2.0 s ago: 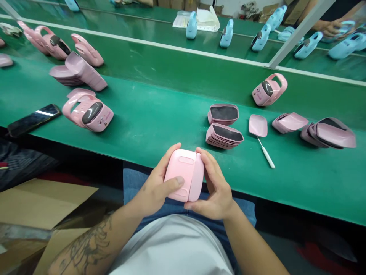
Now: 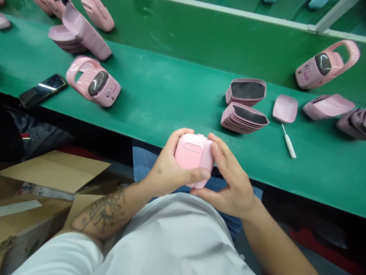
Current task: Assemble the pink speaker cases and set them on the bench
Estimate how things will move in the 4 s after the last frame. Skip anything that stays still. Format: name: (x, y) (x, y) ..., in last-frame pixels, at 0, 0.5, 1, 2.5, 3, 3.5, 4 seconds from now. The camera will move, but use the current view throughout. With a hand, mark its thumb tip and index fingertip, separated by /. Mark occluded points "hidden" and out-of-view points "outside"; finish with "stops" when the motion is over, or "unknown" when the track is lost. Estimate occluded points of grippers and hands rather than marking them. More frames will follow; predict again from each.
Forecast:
pink speaker case with handle: (194, 159) (193, 161) (195, 164) (191, 158) (192, 160) (188, 130) (192, 125)
left hand: (212, 174)/(193, 135) (209, 177)/(196, 137) (212, 181)/(200, 142) (211, 174)/(196, 138) (211, 172)/(199, 140) (172, 104)/(181, 110) (171, 120)/(183, 115)
right hand: (190, 192)/(213, 143) (189, 190)/(217, 147) (190, 195)/(219, 151) (190, 188)/(211, 148) (192, 186)/(207, 156) (209, 145)/(225, 126) (205, 146)/(201, 116)

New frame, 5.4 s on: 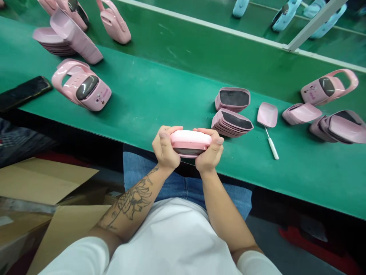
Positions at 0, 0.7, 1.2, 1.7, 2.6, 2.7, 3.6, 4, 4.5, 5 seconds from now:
pink speaker case with handle: (190, 143) (182, 146) (187, 147) (187, 144) (210, 146) (210, 146) (265, 74) (274, 61) stops
left hand: (159, 130)/(184, 130) (153, 119)/(178, 133) (168, 127)/(175, 133) unknown
right hand: (220, 139)/(198, 133) (221, 146)/(197, 135) (238, 149)/(205, 132) (195, 153)/(206, 129) (229, 159)/(222, 136) (228, 160)/(224, 135) unknown

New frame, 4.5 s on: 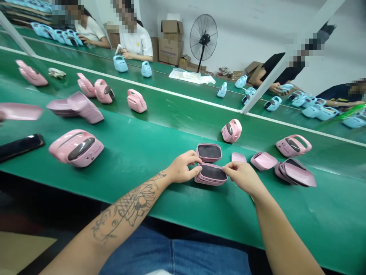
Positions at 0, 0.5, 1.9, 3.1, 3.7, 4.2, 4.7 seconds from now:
pink speaker case with handle: (137, 101) (137, 101) (149, 98) (156, 212) (163, 217) (164, 224) (169, 224)
pink cover panel with black lining: (213, 173) (213, 170) (213, 153) (201, 203) (182, 215) (178, 227) (178, 227)
left hand: (201, 168)/(202, 165) (208, 171)/(205, 162) (157, 95)/(156, 92) (143, 231)/(159, 187) (154, 241)/(164, 187) (169, 239)/(173, 200) (182, 231)/(173, 196)
right hand: (221, 167)/(226, 174) (225, 167)/(222, 164) (236, 147)/(204, 139) (225, 204)/(197, 186) (173, 252)/(183, 190) (163, 265)/(185, 200) outside/(185, 202)

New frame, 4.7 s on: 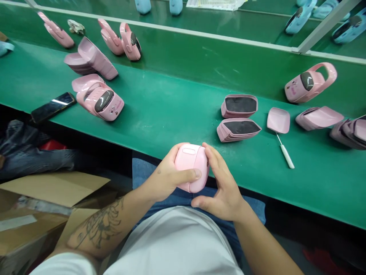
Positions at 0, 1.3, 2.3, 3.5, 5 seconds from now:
left hand: (205, 172)/(193, 146) (206, 170)/(193, 145) (206, 170)/(193, 146) (209, 170)/(193, 150) (197, 174)/(189, 148)
right hand: (188, 203)/(207, 148) (191, 196)/(209, 149) (192, 195)/(206, 148) (188, 199)/(204, 156) (183, 201)/(205, 164)

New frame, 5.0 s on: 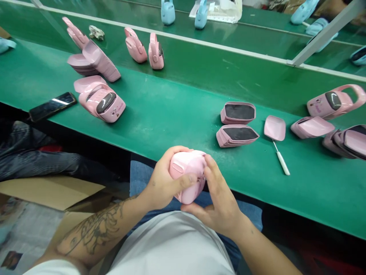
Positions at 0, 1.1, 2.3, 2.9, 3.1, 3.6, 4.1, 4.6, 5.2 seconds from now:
pink speaker case with handle: (188, 174) (204, 163) (206, 169) (199, 168) (200, 167) (197, 169) (193, 160) (189, 159) (193, 155)
left hand: (198, 179)/(190, 153) (195, 167)/(194, 139) (209, 194)/(207, 156) (207, 190)/(202, 155) (207, 187)/(198, 153) (197, 191)/(196, 155) (175, 146)/(187, 142) (166, 142)/(185, 148) (169, 136)/(188, 146)
right hand: (182, 205)/(206, 169) (219, 181)/(213, 151) (208, 188)/(212, 155) (201, 183)/(216, 151) (201, 182)/(215, 150) (194, 184)/(208, 157) (182, 170)/(210, 149) (219, 156)/(195, 147) (215, 160)/(203, 146)

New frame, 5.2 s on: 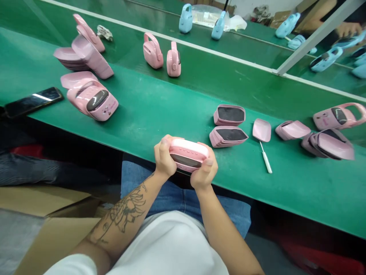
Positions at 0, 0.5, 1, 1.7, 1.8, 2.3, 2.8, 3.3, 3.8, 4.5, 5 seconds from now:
pink speaker case with handle: (188, 154) (199, 154) (189, 158) (186, 156) (186, 155) (179, 141) (182, 151) (197, 152) (197, 150) (196, 150) (200, 158)
left hand: (165, 135)/(183, 146) (191, 167)/(188, 134) (193, 179)/(189, 142) (170, 138)/(190, 142) (170, 137)/(190, 142) (157, 122)/(170, 128) (162, 131)/(175, 137) (185, 163)/(183, 121) (164, 132)/(191, 130) (172, 126)/(192, 140) (197, 175)/(205, 142)
right hand: (209, 159)/(197, 146) (233, 150)/(207, 137) (203, 164)/(209, 142) (180, 169)/(185, 143) (181, 168)/(187, 142) (181, 163)/(202, 126) (178, 171)/(197, 142) (193, 172)/(217, 142) (190, 171)/(213, 139) (184, 170)/(212, 138) (199, 175)/(202, 143)

